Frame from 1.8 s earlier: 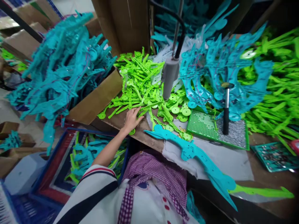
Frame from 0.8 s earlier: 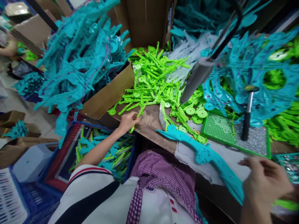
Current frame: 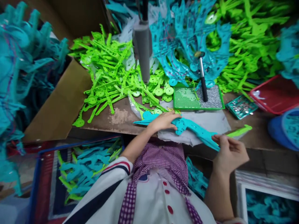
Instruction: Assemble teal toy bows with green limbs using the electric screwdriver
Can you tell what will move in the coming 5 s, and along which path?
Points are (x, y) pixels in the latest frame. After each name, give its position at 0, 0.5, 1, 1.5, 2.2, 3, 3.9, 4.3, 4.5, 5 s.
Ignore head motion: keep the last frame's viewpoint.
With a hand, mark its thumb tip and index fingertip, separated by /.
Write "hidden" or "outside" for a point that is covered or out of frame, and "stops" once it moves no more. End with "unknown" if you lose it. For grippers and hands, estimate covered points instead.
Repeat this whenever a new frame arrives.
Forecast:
teal toy bow with green limbs: (183, 125) (183, 128) (183, 128) (182, 125) (175, 129) (178, 128) (172, 128) (171, 128) (171, 129) (179, 126)
small hammer with black handle: (202, 75) (202, 75) (202, 75) (202, 75) (202, 75) (216, 68) (218, 147) (236, 152) (222, 145) (266, 153)
left hand: (177, 128)/(182, 117) (177, 133)/(180, 120) (177, 133)/(181, 120) (176, 133)/(181, 121) (155, 134)/(158, 127) (171, 135)/(178, 122) (167, 136)/(175, 128) (166, 135)/(174, 128) (166, 135)/(175, 128) (171, 133)/(180, 126)
right hand: (219, 132)/(220, 134) (203, 129)/(202, 134) (201, 129)/(200, 133) (232, 116)/(226, 108) (192, 135)/(189, 130) (216, 76)/(209, 78) (215, 154)/(210, 154) (226, 156)/(221, 160) (218, 150)/(218, 156) (249, 156)/(241, 160)

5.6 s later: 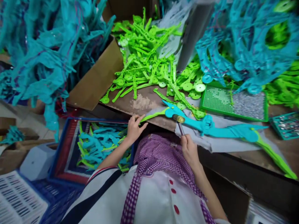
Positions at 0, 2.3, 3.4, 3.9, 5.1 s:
teal toy bow with green limbs: (207, 127) (205, 119) (206, 115) (210, 118) (199, 124)
small hammer with black handle: (181, 131) hidden (275, 73) stops
left hand: (146, 123)/(144, 115) (137, 111)/(140, 108) (131, 100)/(137, 95) (141, 97)/(143, 95) (131, 100)/(128, 104)

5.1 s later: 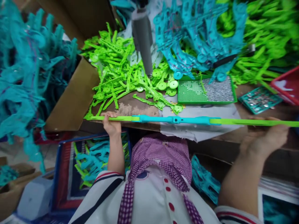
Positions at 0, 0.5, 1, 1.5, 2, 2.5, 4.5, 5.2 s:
teal toy bow with green limbs: (176, 120) (176, 122) (180, 113) (177, 109) (187, 106) (184, 103) (137, 155) (88, 168)
left hand: (108, 113)/(108, 116) (167, 126)/(167, 116) (171, 113)/(165, 119) (173, 108)/(165, 115) (178, 104)/(172, 110) (177, 102)/(174, 109) (132, 155)/(133, 152) (105, 153)/(103, 149)
right hand: (281, 127)/(269, 121) (283, 129)/(270, 125) (263, 140)/(273, 139) (227, 118)/(228, 108) (139, 124)/(132, 121) (198, 118)/(195, 109) (169, 156)/(169, 149) (129, 154)/(128, 151)

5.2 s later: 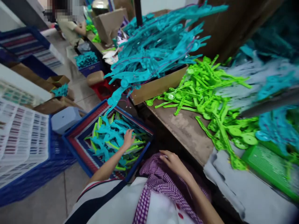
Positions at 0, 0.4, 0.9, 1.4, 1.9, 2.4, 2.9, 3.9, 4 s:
teal bow half shell with wires: hidden hidden (291, 105) outside (259, 160) (290, 199) (293, 173) (276, 148) (274, 147)
small silver button battery: hidden hidden hidden hidden hidden hidden hidden (273, 178) (267, 184)
left hand: (136, 135)/(137, 131) (197, 129)/(199, 125) (283, 117)/(267, 101) (295, 129)/(280, 109) (205, 183)/(236, 176) (232, 188)/(235, 183) (256, 183)/(254, 175) (254, 169)/(247, 160) (254, 168)/(247, 160)
right hand: (160, 156)/(157, 151) (215, 165)/(208, 161) (249, 182)/(241, 176) outside (265, 179)/(260, 169) (290, 198)/(291, 182) outside (274, 179)/(264, 178) (266, 179)/(259, 181)

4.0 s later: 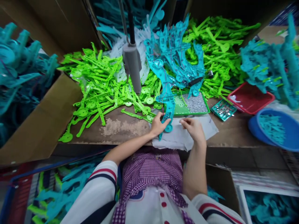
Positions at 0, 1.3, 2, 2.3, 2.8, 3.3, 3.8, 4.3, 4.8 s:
small silver button battery: (180, 121) (181, 122) (178, 127) (179, 129) (183, 126) (170, 113) hidden hidden hidden
right hand: (178, 120)/(178, 122) (180, 121)/(180, 122) (179, 126)/(181, 126) (178, 128)/(180, 130) (183, 125)/(184, 126) (172, 115)/(170, 113) (221, 113)/(220, 113) (220, 110)/(224, 113) (172, 117)/(170, 116)

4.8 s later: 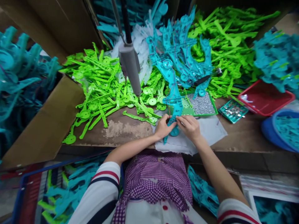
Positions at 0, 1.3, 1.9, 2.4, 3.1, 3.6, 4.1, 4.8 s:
teal bow half shell with wires: (174, 100) (201, 115) (193, 134) (189, 131) (182, 127) (188, 131) (211, 144) (171, 131)
left hand: (177, 123)/(172, 121) (174, 119)/(170, 122) (158, 156)/(165, 154) (150, 153)/(160, 154) (147, 135)/(151, 129) (152, 143)/(155, 138) (189, 201)/(198, 201) (148, 135)/(149, 129)
right hand: (177, 120)/(175, 118) (195, 121)/(198, 116) (197, 142)/(193, 138) (199, 125)/(200, 130) (191, 172)/(188, 174) (197, 150)/(194, 150) (220, 143)/(220, 147) (175, 129)/(170, 130)

